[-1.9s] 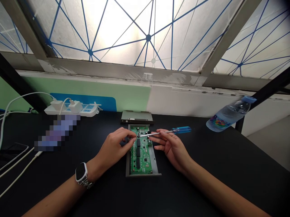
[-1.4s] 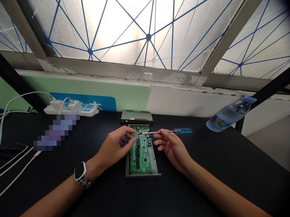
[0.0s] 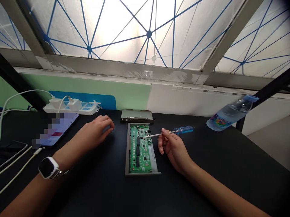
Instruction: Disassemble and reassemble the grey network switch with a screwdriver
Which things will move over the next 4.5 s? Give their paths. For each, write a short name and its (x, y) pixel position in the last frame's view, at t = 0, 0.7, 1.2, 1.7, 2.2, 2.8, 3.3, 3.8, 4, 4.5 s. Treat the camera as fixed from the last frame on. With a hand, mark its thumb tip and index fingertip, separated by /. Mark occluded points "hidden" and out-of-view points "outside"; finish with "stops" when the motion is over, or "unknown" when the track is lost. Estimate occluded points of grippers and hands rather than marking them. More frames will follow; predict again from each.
blue-handled screwdriver: (169, 133) (166, 136) (171, 134) (173, 132) (177, 111) (151, 100) (149, 101) stops
grey switch base with green circuit board: (141, 149) (141, 149) (143, 149) (148, 150) (152, 153) stops
small silver screw: (122, 127) (117, 130) (113, 132) stops
left hand: (111, 128)/(112, 130) (122, 140)/(128, 126) (137, 144)/(135, 131) (143, 147)/(139, 133) (147, 152)/(143, 137) (146, 153)/(142, 136) stops
right hand: (162, 129)/(162, 139) (157, 133)/(160, 146) (162, 132)/(164, 140) (166, 129)/(166, 136) (160, 112)/(157, 112) (145, 99)/(145, 112) (142, 102)/(144, 115) (138, 105)/(139, 107) (139, 101)/(143, 102) (140, 100)/(152, 107)

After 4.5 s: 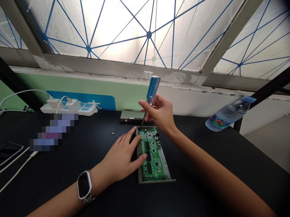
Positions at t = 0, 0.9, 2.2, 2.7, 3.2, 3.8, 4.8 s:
right hand: (140, 101)/(153, 108) (141, 102)/(146, 110) (143, 101)/(153, 106) (146, 102)/(149, 105) (144, 102)/(153, 103) (138, 114)/(144, 114) (140, 117)/(143, 120)

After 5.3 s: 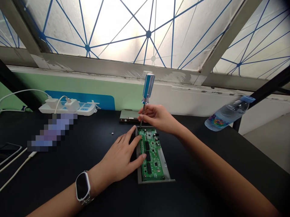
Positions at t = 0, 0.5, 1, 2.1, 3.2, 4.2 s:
left hand: (145, 155)/(142, 138) (144, 153)/(141, 140) (142, 146)/(139, 136) (142, 147)/(141, 136) stops
right hand: (140, 118)/(139, 116) (139, 116)/(139, 118) (137, 114)/(142, 114) (137, 112)/(138, 115) (137, 113)/(135, 111) (138, 113)/(136, 112)

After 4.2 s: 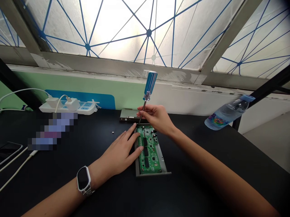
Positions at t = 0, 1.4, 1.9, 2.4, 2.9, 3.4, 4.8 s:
blue-handled screwdriver: (146, 98) (145, 98) (158, 97) (174, 126) (169, 130) (170, 130) (172, 131)
small silver screw: (139, 126) (139, 126) (141, 126) (145, 138) (142, 141) (142, 141) (139, 138)
left hand: (143, 148)/(142, 135) (142, 148)/(142, 135) (140, 142)/(138, 128) (139, 143)/(140, 138) (139, 142)/(140, 143) (139, 142)/(140, 144) (136, 140)/(137, 141)
right hand: (139, 112)/(137, 111) (140, 114)/(137, 112) (147, 110)/(151, 106) (164, 127)/(169, 127) (160, 129)/(166, 130) (161, 130)/(166, 131) (163, 128)/(165, 135)

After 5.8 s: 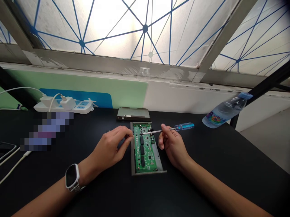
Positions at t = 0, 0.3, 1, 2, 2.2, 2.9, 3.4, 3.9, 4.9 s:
blue-handled screwdriver: (169, 129) (168, 130) (167, 131) (166, 131) (166, 131) (166, 131) (166, 131) (166, 131) (191, 120)
small silver screw: (134, 136) (115, 125) hidden (111, 135) stops
left hand: (129, 137)/(133, 138) (112, 127)/(113, 128) (108, 131)/(109, 133) (108, 135)/(111, 132) (113, 137)/(112, 132) (111, 132)/(111, 134) (113, 134)/(113, 132) (119, 132)/(126, 130) (164, 140)/(152, 146)
right hand: (162, 124)/(165, 136) (162, 125)/(165, 137) (159, 127)/(164, 139) (158, 127)/(163, 140) (158, 127)/(162, 139) (157, 127)/(162, 140) (157, 128)/(162, 139) (159, 128)/(163, 139) (181, 115)/(185, 125)

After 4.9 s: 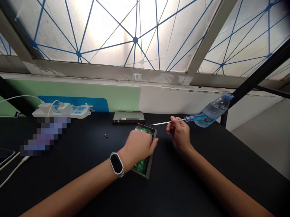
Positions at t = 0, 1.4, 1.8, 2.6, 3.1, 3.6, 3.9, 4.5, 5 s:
blue-handled screwdriver: (179, 121) (163, 128) stops
left hand: (156, 140)/(146, 146) (105, 133)/(105, 134) (105, 134)/(105, 135) (108, 135)/(109, 134) (110, 135)/(109, 137) (106, 135)/(106, 136) (105, 135)/(104, 136) (107, 137)/(103, 139) (105, 135)/(104, 137)
right hand: (170, 116)/(174, 125) (154, 126)/(159, 135) stops

